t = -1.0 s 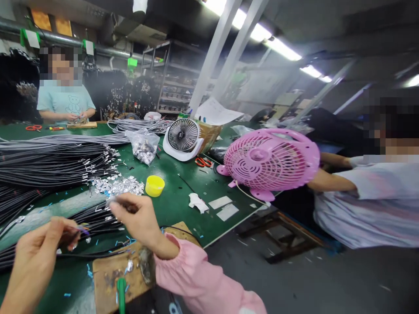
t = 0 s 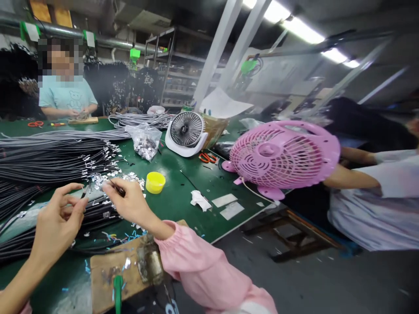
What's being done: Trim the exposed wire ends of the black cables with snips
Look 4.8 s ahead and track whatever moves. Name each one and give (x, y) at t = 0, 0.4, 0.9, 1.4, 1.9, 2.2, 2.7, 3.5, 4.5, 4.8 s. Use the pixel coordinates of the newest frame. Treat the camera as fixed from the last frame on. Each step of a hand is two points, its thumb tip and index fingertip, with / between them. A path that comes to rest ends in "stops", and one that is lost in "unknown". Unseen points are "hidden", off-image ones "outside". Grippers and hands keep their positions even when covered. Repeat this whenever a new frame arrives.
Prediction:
dark metal thread snips: (118, 188) (112, 206) (115, 209) (112, 214) (111, 217) (112, 219) (113, 223) (110, 242) (122, 207) (119, 206)
black cable with exposed wires: (76, 202) (79, 212) (75, 216) (77, 217) (75, 218) (75, 219) (74, 222) (82, 233) (97, 226) (75, 219)
left hand: (86, 198)/(84, 189) (89, 213)/(90, 214) (84, 214)/(85, 220) (80, 216)/(86, 224) (79, 215)/(79, 224) (79, 215)/(79, 226) (82, 212)/(68, 245) (87, 221)/(83, 242) (92, 229)/(100, 244) (84, 216)/(89, 219)
right hand: (99, 184)/(101, 195) (96, 205)/(90, 200) (90, 211)/(86, 196) (90, 217)/(77, 210) (88, 215)/(84, 212) (87, 215)/(82, 212) (88, 220)/(87, 218) (92, 224)/(87, 224) (109, 216)/(111, 223) (99, 203)/(103, 215)

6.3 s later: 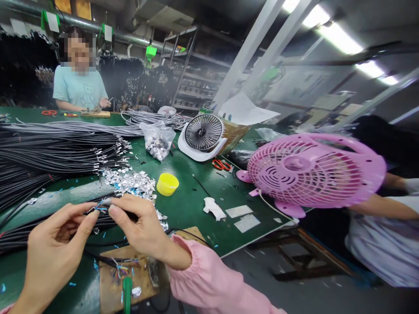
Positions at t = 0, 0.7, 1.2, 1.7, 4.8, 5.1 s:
left hand: (98, 214)/(98, 208) (95, 211)/(94, 208) (92, 209)/(96, 211) (98, 206)/(80, 240) unknown

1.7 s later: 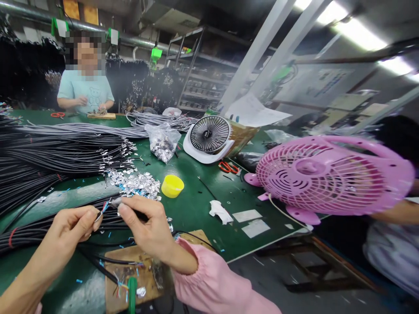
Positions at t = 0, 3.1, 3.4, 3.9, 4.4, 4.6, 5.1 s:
dark metal thread snips: (138, 215) hidden hidden hidden (129, 210) (131, 214) (132, 213)
black cable with exposed wires: (96, 218) hidden hidden hidden (96, 219) (99, 227) (94, 222)

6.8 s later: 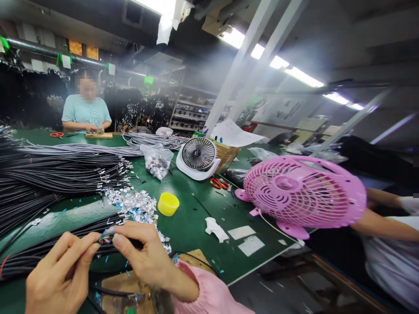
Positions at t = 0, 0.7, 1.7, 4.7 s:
dark metal thread snips: (134, 242) (135, 243) (119, 255) (137, 240)
black cable with exposed wires: (96, 242) (95, 241) (101, 246) (114, 239)
left hand: (94, 242)/(103, 239) (98, 238)/(97, 244) (109, 241)/(100, 269) (119, 233)/(120, 231)
right hand: (111, 239)/(102, 240) (114, 235)/(105, 241) (108, 253)/(105, 253) (117, 237)/(118, 252)

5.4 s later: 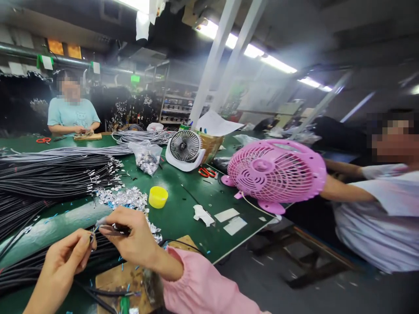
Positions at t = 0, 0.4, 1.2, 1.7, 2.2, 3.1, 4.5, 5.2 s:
dark metal thread snips: (118, 229) (120, 233) (121, 236) (121, 235) (120, 242) (135, 206) (126, 231) (123, 225)
black cable with exposed wires: (88, 238) (92, 241) (91, 246) (92, 246) (90, 248) (105, 278) stops
black cable with exposed wires: hidden hidden hidden hidden hidden (109, 237) (93, 236) (84, 239)
left hand: (98, 235)/(84, 260) (100, 239)/(99, 251) (100, 247)/(97, 250) (100, 246)/(96, 248) (102, 247)/(94, 258) (114, 236)/(121, 238) (96, 241)/(100, 235) (94, 235)/(97, 242)
right hand: (98, 229)/(101, 239) (98, 239)/(96, 243) (98, 240)/(97, 242) (103, 239)/(100, 238) (99, 247)/(99, 243) (122, 200)/(114, 209) (105, 230)/(111, 240) (101, 231)/(100, 223)

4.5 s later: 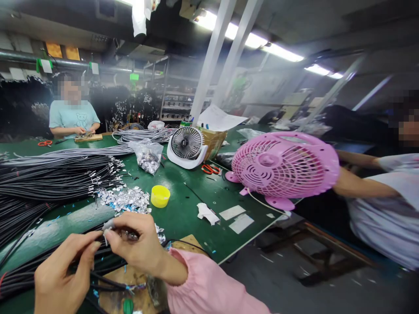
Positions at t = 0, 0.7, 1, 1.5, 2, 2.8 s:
dark metal thread snips: (127, 233) (123, 228) (123, 238) (125, 242) (117, 283) (125, 231)
black cable with exposed wires: (94, 239) (84, 242) (83, 242) (85, 243) (92, 253) (90, 265)
left hand: (96, 244)/(100, 237) (93, 239)/(98, 245) (88, 239)/(92, 250) (92, 240)/(91, 256) (92, 255)/(87, 271) (100, 254)/(96, 271)
right hand: (105, 233)/(112, 243) (101, 234)/(100, 225) (101, 237)/(100, 253) (97, 243)/(99, 255) (105, 254)/(105, 258) (98, 261)/(110, 262)

